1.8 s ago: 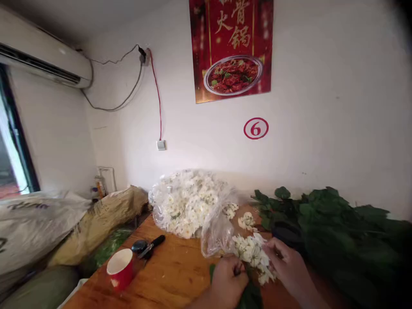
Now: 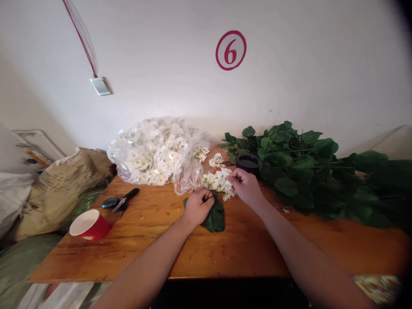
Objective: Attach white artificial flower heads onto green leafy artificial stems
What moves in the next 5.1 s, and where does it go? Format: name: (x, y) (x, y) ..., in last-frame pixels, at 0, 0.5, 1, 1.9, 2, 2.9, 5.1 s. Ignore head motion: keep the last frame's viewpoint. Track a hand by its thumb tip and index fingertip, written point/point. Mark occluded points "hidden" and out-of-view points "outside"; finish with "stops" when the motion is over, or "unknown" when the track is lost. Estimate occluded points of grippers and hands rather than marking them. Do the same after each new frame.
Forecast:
white artificial flower cluster: (216, 160) (216, 160) (216, 160) (216, 160) (216, 160) (216, 160) (207, 168)
right hand: (228, 176)/(232, 181) (223, 187)/(225, 176) (223, 186)/(226, 175) (220, 187)/(224, 179) (219, 187)/(224, 180) (218, 192)/(223, 184) (212, 168)/(209, 168)

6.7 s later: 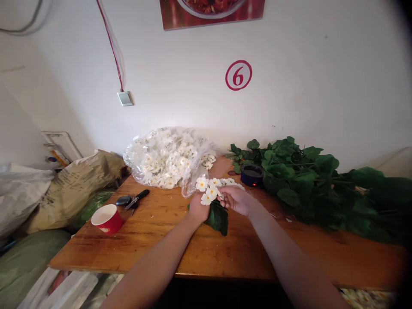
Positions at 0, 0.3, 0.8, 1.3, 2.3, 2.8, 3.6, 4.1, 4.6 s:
white artificial flower cluster: (209, 190) (209, 191) (214, 191) (213, 190) (252, 160) (251, 164) (248, 163) (227, 177) (227, 184)
left hand: (211, 195)/(216, 197) (214, 199)/(217, 196) (213, 201)/(214, 200) (214, 198)/(212, 201) (218, 199)/(213, 206) (218, 199)/(213, 206) (218, 200)/(213, 207) (215, 204)/(212, 208) (216, 204)/(213, 207)
right hand: (217, 190)/(216, 192) (210, 212)/(215, 176) (216, 200)/(208, 182) (219, 197)/(209, 184) (253, 161)/(254, 162) (252, 166)/(251, 166) (249, 165)/(249, 164) (230, 182)/(230, 181) (228, 190)/(227, 191)

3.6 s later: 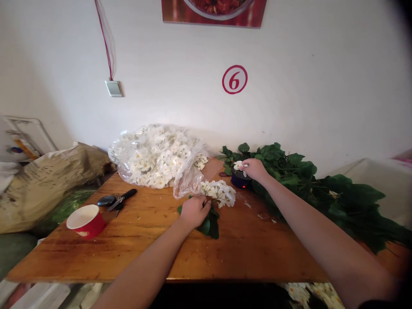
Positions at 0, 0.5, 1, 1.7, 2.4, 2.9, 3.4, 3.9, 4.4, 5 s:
white artificial flower cluster: (239, 166) (219, 179) (219, 186) (218, 186) (221, 189) (222, 190) (223, 190) (223, 191) stops
right hand: (240, 168)/(241, 167) (223, 184)/(223, 183) (220, 192)/(220, 193) (220, 193)/(219, 193) unknown

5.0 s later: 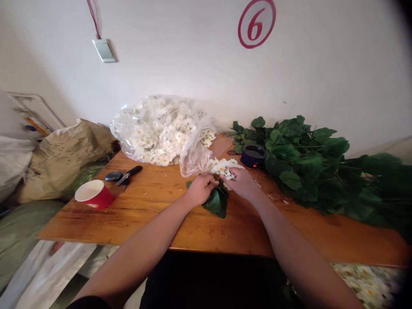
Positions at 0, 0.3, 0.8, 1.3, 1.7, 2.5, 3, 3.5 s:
left hand: (218, 183)/(212, 188) (217, 183)/(212, 189) (217, 182)/(211, 188) (217, 182)/(212, 188) (216, 183)/(213, 189) (198, 148)/(201, 153) (235, 136)/(244, 136) (249, 146)/(260, 148)

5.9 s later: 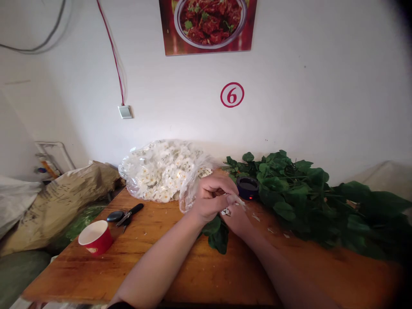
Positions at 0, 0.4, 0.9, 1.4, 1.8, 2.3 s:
left hand: (236, 200)/(236, 201) (228, 196)/(229, 201) (223, 199)/(220, 195) (223, 196)/(220, 196) (222, 197)/(220, 194) (223, 197)/(222, 197)
right hand: (222, 209)/(220, 209) (222, 211)/(224, 215) stops

